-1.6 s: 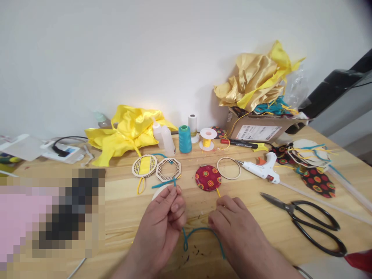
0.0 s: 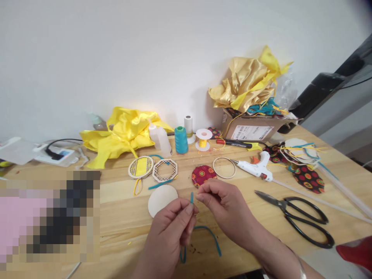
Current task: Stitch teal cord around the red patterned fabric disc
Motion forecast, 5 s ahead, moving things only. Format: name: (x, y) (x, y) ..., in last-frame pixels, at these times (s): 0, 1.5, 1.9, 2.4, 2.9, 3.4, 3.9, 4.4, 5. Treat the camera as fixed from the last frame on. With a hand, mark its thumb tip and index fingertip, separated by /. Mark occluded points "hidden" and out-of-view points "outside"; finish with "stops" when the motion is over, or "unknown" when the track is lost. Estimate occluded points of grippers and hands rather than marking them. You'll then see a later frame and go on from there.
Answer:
long teal cord: (184, 253) (198, 229) (202, 228) (181, 246) (180, 248) (181, 250) (184, 246) (207, 230) (209, 178)
left hand: (196, 203)/(198, 214) (200, 209)/(204, 221) (197, 210)/(199, 235) (188, 195)/(190, 202) (187, 195)/(191, 204) (189, 196)/(192, 203) (195, 198)/(198, 211) (201, 209)/(206, 227) (171, 191)/(170, 175)
right hand: (200, 194)/(201, 206) (195, 208)/(192, 205) (195, 207)/(193, 209) (192, 223)/(187, 232) (191, 229)/(187, 242) (191, 232)/(185, 244) (202, 207)/(198, 199) (206, 194)/(211, 202) (239, 141)/(245, 158)

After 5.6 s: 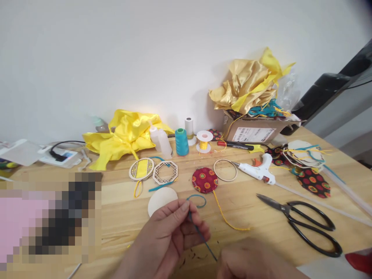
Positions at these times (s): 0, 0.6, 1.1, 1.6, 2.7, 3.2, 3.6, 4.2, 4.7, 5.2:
long teal cord: (201, 235) (214, 238) (195, 237) (191, 242) (182, 243) (190, 242) (193, 242) (193, 240) (190, 243) (189, 246)
black scissors: (294, 215) (294, 215) (294, 215) (294, 215) (294, 215) (294, 215) (294, 215) (293, 214) (265, 221) (222, 234)
left hand: (192, 202)/(195, 212) (180, 189)/(182, 191) (181, 189)/(184, 195) (186, 192)/(187, 202) (176, 190)/(182, 196) (195, 207)/(198, 224) (193, 207)/(195, 220) (190, 206)/(195, 211) (188, 207)/(195, 210) (191, 212)/(199, 218)

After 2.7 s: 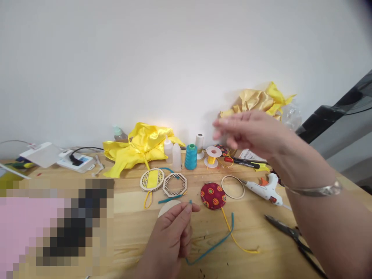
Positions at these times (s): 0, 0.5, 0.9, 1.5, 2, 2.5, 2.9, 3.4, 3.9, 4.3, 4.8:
long teal cord: (201, 257) (205, 259) (208, 258) (206, 258) (203, 261) (203, 263) (202, 264) (204, 261) (205, 260) (201, 271) (208, 259)
black scissors: (295, 236) (295, 236) (295, 236) (303, 239) (277, 245) (238, 253) (230, 247) (270, 241) (290, 230) (303, 240) (303, 240)
left hand: (194, 203)/(197, 210) (209, 222)/(211, 240) (207, 222)/(208, 236) (203, 221)/(206, 227) (201, 221)/(205, 225) (205, 227)/(211, 234) (208, 229)/(215, 232) (196, 219)/(204, 226) (182, 209)/(201, 211) (188, 216)/(203, 212) (207, 235)/(211, 247)
right hand: (218, 128)/(219, 136) (205, 224)/(202, 230) (209, 218)/(210, 225) (315, 249)/(305, 237) unknown

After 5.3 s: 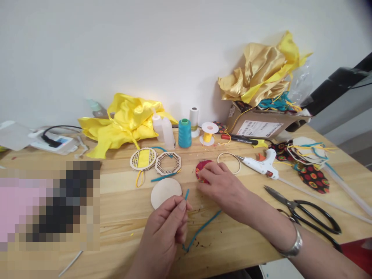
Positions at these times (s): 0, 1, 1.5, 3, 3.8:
long teal cord: (194, 237) (198, 230) (192, 236) (198, 238) (198, 238)
left hand: (188, 201)/(191, 210) (183, 202)/(187, 211) (182, 199)/(186, 202) (197, 194)/(202, 197) (194, 193)/(201, 197)
right hand: (205, 190)/(203, 191) (215, 25)/(227, 24) unknown

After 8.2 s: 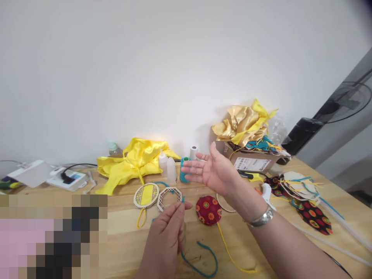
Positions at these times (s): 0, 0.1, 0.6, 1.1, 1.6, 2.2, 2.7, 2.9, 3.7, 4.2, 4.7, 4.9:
long teal cord: (202, 274) (200, 271) outside outside outside outside outside outside outside outside outside outside
black scissors: (301, 255) (301, 255) (301, 255) (295, 261) (289, 267) outside (231, 266) (232, 266) (303, 257) (294, 253) stops
left hand: (185, 202)/(189, 205) (184, 201)/(188, 202) (189, 214)/(192, 217) (191, 233)/(196, 237) (195, 242)/(201, 246) (194, 242)/(200, 249) (202, 241)/(207, 248) (201, 243)/(206, 249) (172, 220)/(194, 228) (176, 234)/(196, 234) (194, 248)/(200, 248) (197, 253)/(201, 263)
right hand: (212, 143)/(197, 153) (212, 132)/(196, 142) (218, 112)/(211, 119) unknown

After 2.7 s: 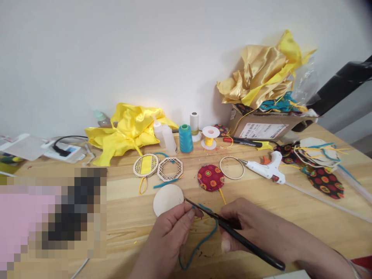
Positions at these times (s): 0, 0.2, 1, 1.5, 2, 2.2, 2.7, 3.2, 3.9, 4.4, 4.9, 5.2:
long teal cord: (191, 259) (191, 260) (192, 256) (187, 265) (191, 258) (191, 257) (189, 256) (185, 256) (188, 250) (188, 249) (190, 242) (191, 241)
black scissors: (231, 230) (232, 230) (305, 218) stops
left hand: (200, 208)/(206, 213) (199, 210)/(205, 215) (168, 189)/(193, 195) (172, 202)/(195, 200) (192, 214)/(199, 213) (196, 218)/(200, 226) (183, 207)/(188, 215) (175, 203)/(178, 212) (176, 196)/(182, 203) (175, 196)/(181, 201) (188, 183)/(192, 192) (188, 184)/(193, 188)
right hand: (220, 245)/(235, 245) (219, 242)/(231, 250) (304, 219)/(301, 220) (188, 225)/(183, 227) (197, 212)/(200, 220) (198, 214)/(202, 224) (206, 191)/(207, 196) (196, 197)/(201, 202) (199, 193)/(201, 200) (201, 187)/(199, 195) (198, 190)/(192, 197) (197, 199)/(188, 198)

